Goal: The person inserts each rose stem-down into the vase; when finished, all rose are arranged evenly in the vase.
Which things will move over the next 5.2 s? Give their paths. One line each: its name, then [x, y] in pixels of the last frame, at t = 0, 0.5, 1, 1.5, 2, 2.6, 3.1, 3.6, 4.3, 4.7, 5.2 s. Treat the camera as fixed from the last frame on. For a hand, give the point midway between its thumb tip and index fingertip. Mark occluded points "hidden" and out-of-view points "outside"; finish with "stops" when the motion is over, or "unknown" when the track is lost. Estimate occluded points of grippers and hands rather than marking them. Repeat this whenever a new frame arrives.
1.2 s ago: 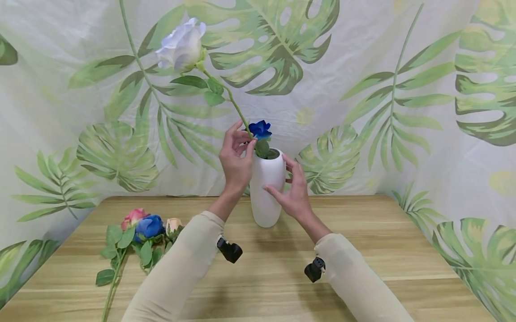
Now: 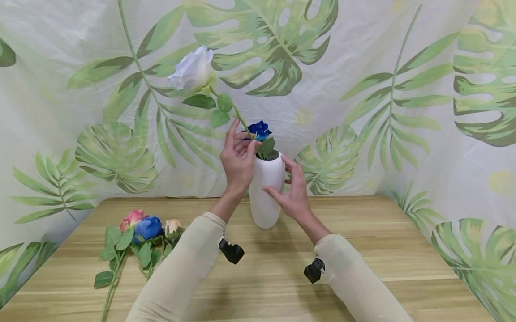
white rose: [193, 70] [213, 68] [217, 67] [225, 67] [209, 77] [226, 73] [219, 81] [237, 82] [249, 99] [254, 101] [264, 107]
left hand: [239, 130] [246, 135] [247, 133] [247, 132] [249, 133] [241, 128] [245, 130] [246, 135] [249, 137] [254, 139] [258, 144]

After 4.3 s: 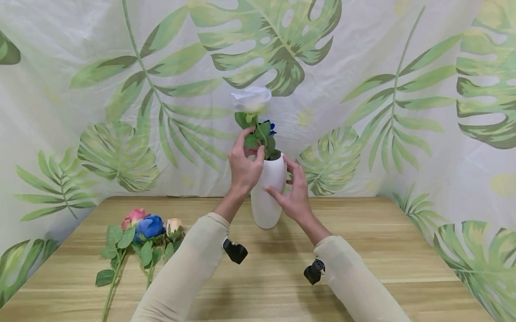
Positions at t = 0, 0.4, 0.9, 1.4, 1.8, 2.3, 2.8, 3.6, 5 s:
white rose: [252, 99] [257, 102] [267, 107] [260, 113] [265, 112] [266, 114] [270, 113] [277, 113] [266, 112]
left hand: [251, 137] [257, 139] [260, 144] [258, 148] [256, 149] [251, 149] [253, 146] [257, 148] [194, 208]

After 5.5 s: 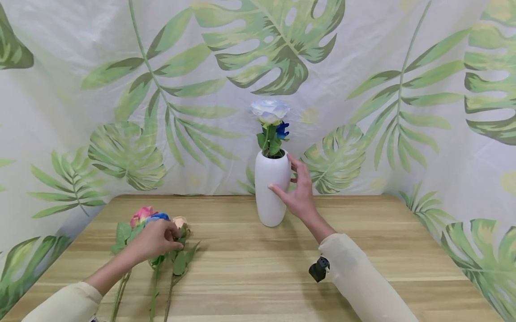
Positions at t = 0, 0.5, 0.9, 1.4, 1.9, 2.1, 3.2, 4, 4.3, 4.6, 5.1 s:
peach rose: [181, 223] [181, 223] [188, 221] [197, 217] [202, 210] [203, 203] [198, 152] [209, 139] [207, 133] [205, 127] [199, 121]
left hand: [175, 242] [168, 252] [175, 248] [179, 243] [177, 229] [177, 227] [193, 199] [201, 188] [201, 183] [200, 176] [202, 171]

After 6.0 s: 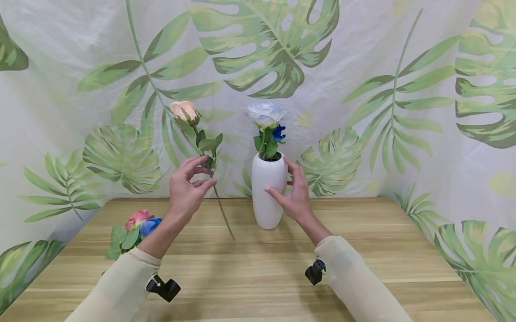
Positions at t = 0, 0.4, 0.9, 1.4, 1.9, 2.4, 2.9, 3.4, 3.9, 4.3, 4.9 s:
peach rose: [185, 112] [191, 108] [207, 109] [206, 103] [204, 94] [200, 95] [197, 80] [172, 67] [180, 61] [151, 57] [136, 66]
left hand: [204, 168] [202, 164] [211, 171] [214, 160] [218, 153] [224, 153] [223, 148] [218, 140] [222, 136] [216, 130] [214, 126]

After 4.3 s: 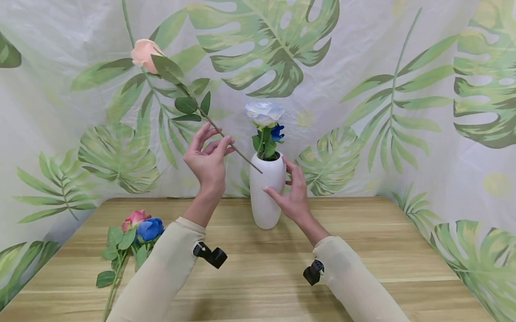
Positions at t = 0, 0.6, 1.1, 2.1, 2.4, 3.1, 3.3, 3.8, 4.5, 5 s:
peach rose: [147, 55] [131, 64] [146, 59] [193, 60] [203, 60] [215, 66] [219, 67] [227, 71] [232, 79] [238, 81]
left hand: [213, 129] [211, 126] [219, 128] [237, 135] [239, 135] [242, 133] [242, 131] [245, 132] [242, 132] [246, 134]

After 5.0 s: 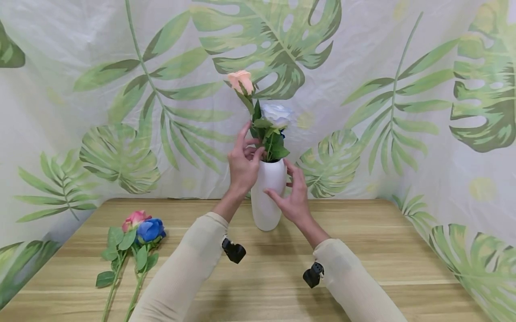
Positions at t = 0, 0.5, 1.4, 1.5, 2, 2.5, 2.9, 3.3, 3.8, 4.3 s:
peach rose: [240, 82] [240, 101] [251, 110] [252, 110] [263, 121] stops
left hand: [248, 135] [249, 136] [250, 142] [251, 143] [256, 151] [248, 155] [223, 172] [192, 198] [151, 236] [133, 263]

